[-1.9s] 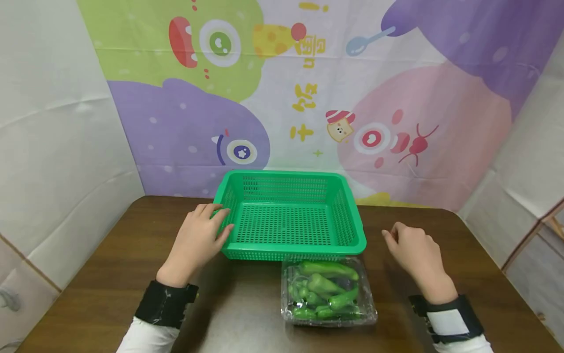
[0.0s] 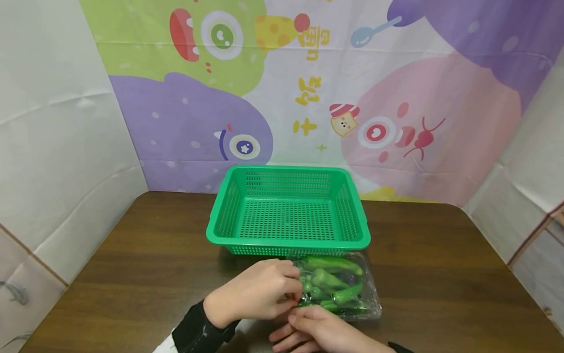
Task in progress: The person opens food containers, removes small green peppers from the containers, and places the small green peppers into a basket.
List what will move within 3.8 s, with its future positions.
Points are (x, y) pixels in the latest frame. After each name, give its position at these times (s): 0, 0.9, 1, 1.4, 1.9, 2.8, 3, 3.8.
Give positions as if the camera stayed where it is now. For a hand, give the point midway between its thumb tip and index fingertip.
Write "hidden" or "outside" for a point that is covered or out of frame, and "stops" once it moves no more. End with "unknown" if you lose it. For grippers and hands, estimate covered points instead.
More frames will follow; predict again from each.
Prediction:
left hand: (292, 298) (289, 309) (289, 306) (293, 305) (294, 302) (300, 302) (300, 303) (311, 297)
right hand: (277, 316) (288, 308) (286, 308) (287, 309) (289, 310) (280, 316) (281, 315) (320, 318)

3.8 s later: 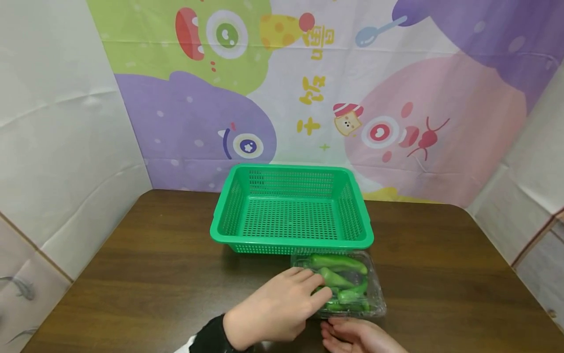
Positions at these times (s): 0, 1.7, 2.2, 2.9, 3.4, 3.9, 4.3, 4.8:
clear plastic clamshell container: (337, 284) (331, 284) (328, 284) (330, 285) (328, 286) (330, 287) (340, 290) (350, 302)
left hand: (314, 295) (377, 311) (380, 317) (377, 301) (361, 295) (343, 292) (347, 284) (350, 270)
right hand: (322, 316) (373, 308) unknown

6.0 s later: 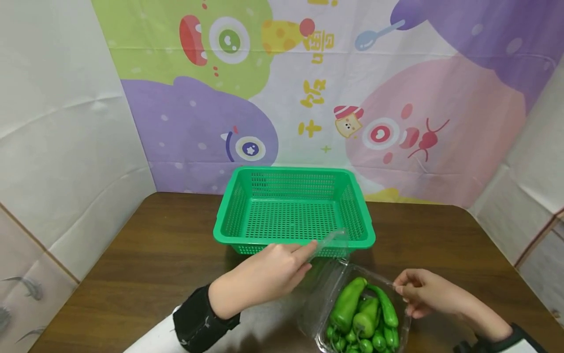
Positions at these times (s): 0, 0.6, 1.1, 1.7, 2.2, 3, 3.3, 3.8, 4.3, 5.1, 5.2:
clear plastic clamshell container: (345, 304) (326, 307) (310, 307) (296, 304) (289, 299) stops
left hand: (310, 253) (270, 275) (240, 291) (225, 293) (221, 288) (233, 290) (235, 286) (261, 283) (288, 280) stops
right hand: (384, 283) (375, 277) (360, 270) (346, 261) (342, 260) (341, 256) (342, 252) (341, 251) (341, 252) (345, 263) (342, 265)

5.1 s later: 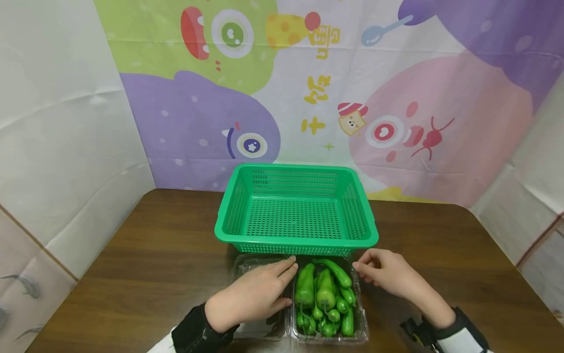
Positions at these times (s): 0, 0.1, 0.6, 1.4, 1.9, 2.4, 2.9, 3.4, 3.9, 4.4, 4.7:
slender curved green pepper: (337, 270) (337, 270) (337, 270) (335, 269) (336, 266) (334, 258) (325, 236) (310, 210) (291, 190) (272, 178) (263, 175)
short small green pepper: (347, 295) (347, 295) (347, 295) (347, 295) (347, 295) (344, 291) (328, 276) (314, 252) (294, 230) (271, 215) (261, 208)
right hand: (347, 262) (344, 264) (332, 260) (326, 266) (331, 266) (329, 259) (320, 236) (307, 211) (289, 192) (271, 181) (263, 178)

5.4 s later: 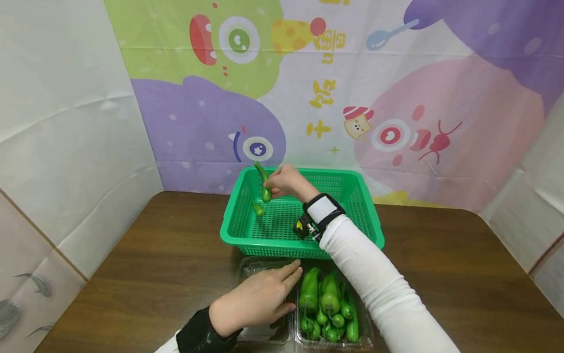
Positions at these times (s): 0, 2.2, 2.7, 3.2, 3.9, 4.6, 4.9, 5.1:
slender curved green pepper: (264, 180) (265, 223) stops
short small green pepper: (258, 209) (255, 227) stops
right hand: (263, 185) (262, 220) (264, 227) (261, 224) (266, 205) (285, 213) (293, 228) (301, 239)

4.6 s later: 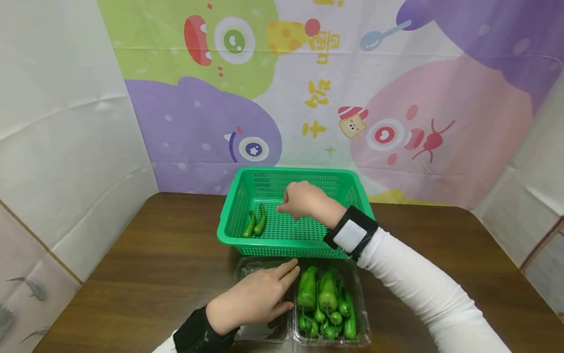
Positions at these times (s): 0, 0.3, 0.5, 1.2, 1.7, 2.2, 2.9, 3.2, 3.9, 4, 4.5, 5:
right hand: (282, 213) (290, 227) (297, 238) (321, 270) (325, 280) (321, 275) (319, 270) (319, 270) (319, 271) (320, 270) (319, 266) (317, 265)

